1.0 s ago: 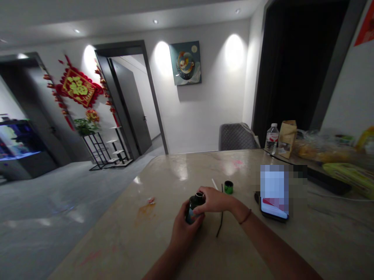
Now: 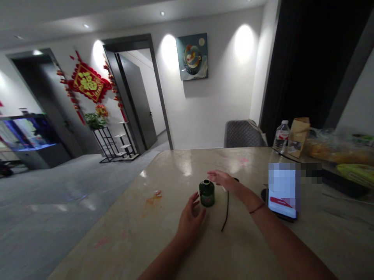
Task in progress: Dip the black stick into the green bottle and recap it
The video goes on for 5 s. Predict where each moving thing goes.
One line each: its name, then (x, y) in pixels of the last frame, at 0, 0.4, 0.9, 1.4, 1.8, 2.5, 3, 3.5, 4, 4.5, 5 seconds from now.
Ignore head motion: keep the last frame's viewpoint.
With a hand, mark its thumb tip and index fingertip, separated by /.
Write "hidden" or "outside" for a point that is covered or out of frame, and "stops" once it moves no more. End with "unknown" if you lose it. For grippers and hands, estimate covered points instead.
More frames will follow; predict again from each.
thin black stick: (227, 208) (227, 208) (227, 208) (227, 208) (227, 208) (227, 208) (228, 207) (229, 206) (230, 204) (228, 204) (222, 182)
short white stick: (219, 180) (219, 179) (217, 185) (211, 173) (206, 181) hidden hidden hidden hidden hidden hidden
left hand: (204, 209)/(198, 193) (201, 205)/(199, 196) (201, 206)/(200, 198) (199, 210)/(202, 203) (200, 209)/(202, 203) (200, 208)/(203, 204) (200, 207)/(202, 207) stops
right hand: (210, 179)/(206, 175) (220, 184)/(218, 184) (221, 188)/(222, 188) (211, 166)/(211, 166) (206, 177)/(206, 177) (217, 173)/(217, 176) (229, 192)/(225, 190) unknown

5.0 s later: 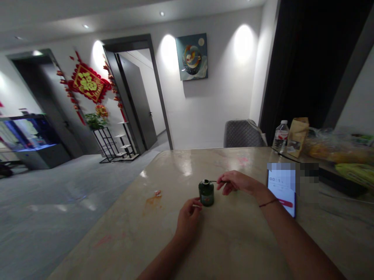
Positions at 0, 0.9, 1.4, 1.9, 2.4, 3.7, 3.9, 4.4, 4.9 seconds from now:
dark green glass bottle: (206, 194) (206, 194) (206, 194) (207, 194) (206, 193) (203, 172) stops
thin black stick: (221, 182) (227, 160) (210, 167) (214, 168) (213, 168) (209, 152) (209, 152) (209, 152) (203, 153)
left hand: (199, 208)/(201, 208) (199, 207)/(201, 208) (199, 207)/(201, 208) (196, 210)/(201, 203) (193, 207)/(197, 201) (197, 209)/(200, 210) (189, 200)/(191, 191) (188, 200)/(187, 187) (184, 197)/(180, 214)
right hand: (223, 180)/(217, 184) (230, 153)/(225, 158) (226, 161)/(223, 162) (209, 207)/(207, 184) (206, 207)/(203, 189) (204, 183)/(206, 170) (213, 183)/(218, 166) (216, 187)/(209, 174) (200, 161)/(202, 163)

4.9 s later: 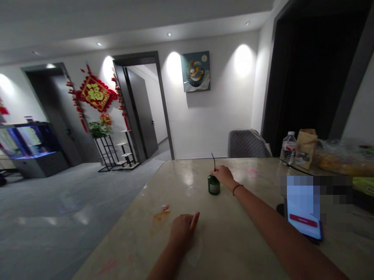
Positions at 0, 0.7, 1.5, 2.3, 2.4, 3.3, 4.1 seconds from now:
dark green glass bottle: (214, 184) (214, 184) (214, 184) (209, 197) (207, 204) (207, 210) (208, 210)
shiny green bottle cap: (248, 196) (248, 196) (228, 175) (208, 182) (206, 187) (207, 192) (207, 193)
thin black stick: (214, 163) (224, 184) (241, 222) stops
short white stick: hidden (231, 181) (230, 204) stops
left hand: (199, 212)/(194, 231) (200, 211)/(196, 228) (199, 212)/(196, 227) (202, 214)/(197, 208) (206, 218)/(197, 202) (211, 219)/(203, 205) (212, 218)/(203, 203)
right hand: (211, 172)/(213, 174) (231, 182)/(230, 184) (231, 178)/(227, 174) (207, 191)/(208, 183) (206, 198)/(205, 188) (206, 203)/(206, 190) (223, 183)/(221, 185)

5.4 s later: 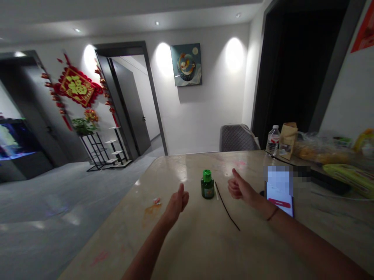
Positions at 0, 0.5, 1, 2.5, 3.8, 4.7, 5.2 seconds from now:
dark green glass bottle: (207, 188) (207, 188) (207, 188) (193, 204) (197, 208) (198, 205) (197, 204)
shiny green bottle cap: (207, 176) (207, 176) (208, 175) (194, 185) (203, 189) (222, 176) (228, 181)
left hand: (184, 185)/(179, 202) (196, 188)/(199, 212) (203, 204)/(201, 216) (203, 207)/(189, 194) (204, 213)/(193, 196) stops
right hand: (232, 171)/(238, 187) (231, 182)/(237, 204) (211, 177)/(212, 172) (189, 194)/(193, 186) (200, 202)/(194, 183) (222, 178)/(219, 170) (228, 186)/(230, 181)

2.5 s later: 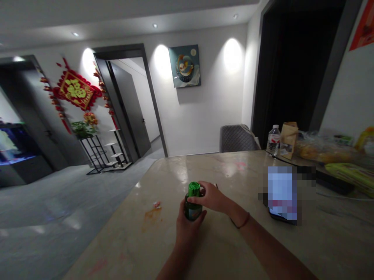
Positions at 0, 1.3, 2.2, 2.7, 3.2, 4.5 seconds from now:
dark green glass bottle: (193, 208) (198, 212) (199, 210) (197, 208) (196, 208) (207, 192)
shiny green bottle cap: (194, 189) (204, 193) (223, 179) (229, 183) (233, 184) (233, 184)
left hand: (204, 211)/(190, 197) (205, 217)/(194, 199) (206, 216)/(196, 201) (205, 214)/(195, 200) (204, 213)/(194, 200) (198, 211)/(196, 205)
right hand: (190, 199)/(194, 189) (200, 206)/(194, 186) (223, 181)/(220, 172) (229, 188)/(231, 183) (200, 204)/(197, 193) (221, 197)/(220, 193)

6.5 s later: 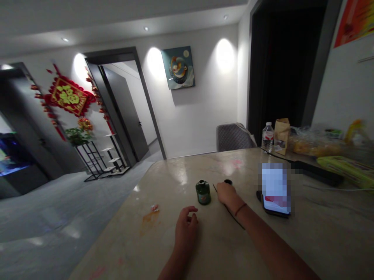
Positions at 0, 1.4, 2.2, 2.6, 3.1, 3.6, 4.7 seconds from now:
dark green glass bottle: (203, 193) (203, 193) (202, 192) (201, 181) stops
thin black stick: (228, 208) (211, 166) (209, 174) (206, 164) stops
left hand: (194, 215)/(196, 210) (194, 215)/(197, 212) (193, 216)/(196, 212) (194, 216)/(197, 213) (193, 213)/(187, 194) (187, 211)/(187, 214) (184, 212)/(183, 226)
right hand: (222, 192)/(218, 191) (207, 172)/(209, 172) (201, 205)/(201, 190) (200, 193)/(201, 180) (218, 189)/(214, 172) (216, 186)/(216, 184) (206, 164)/(207, 163)

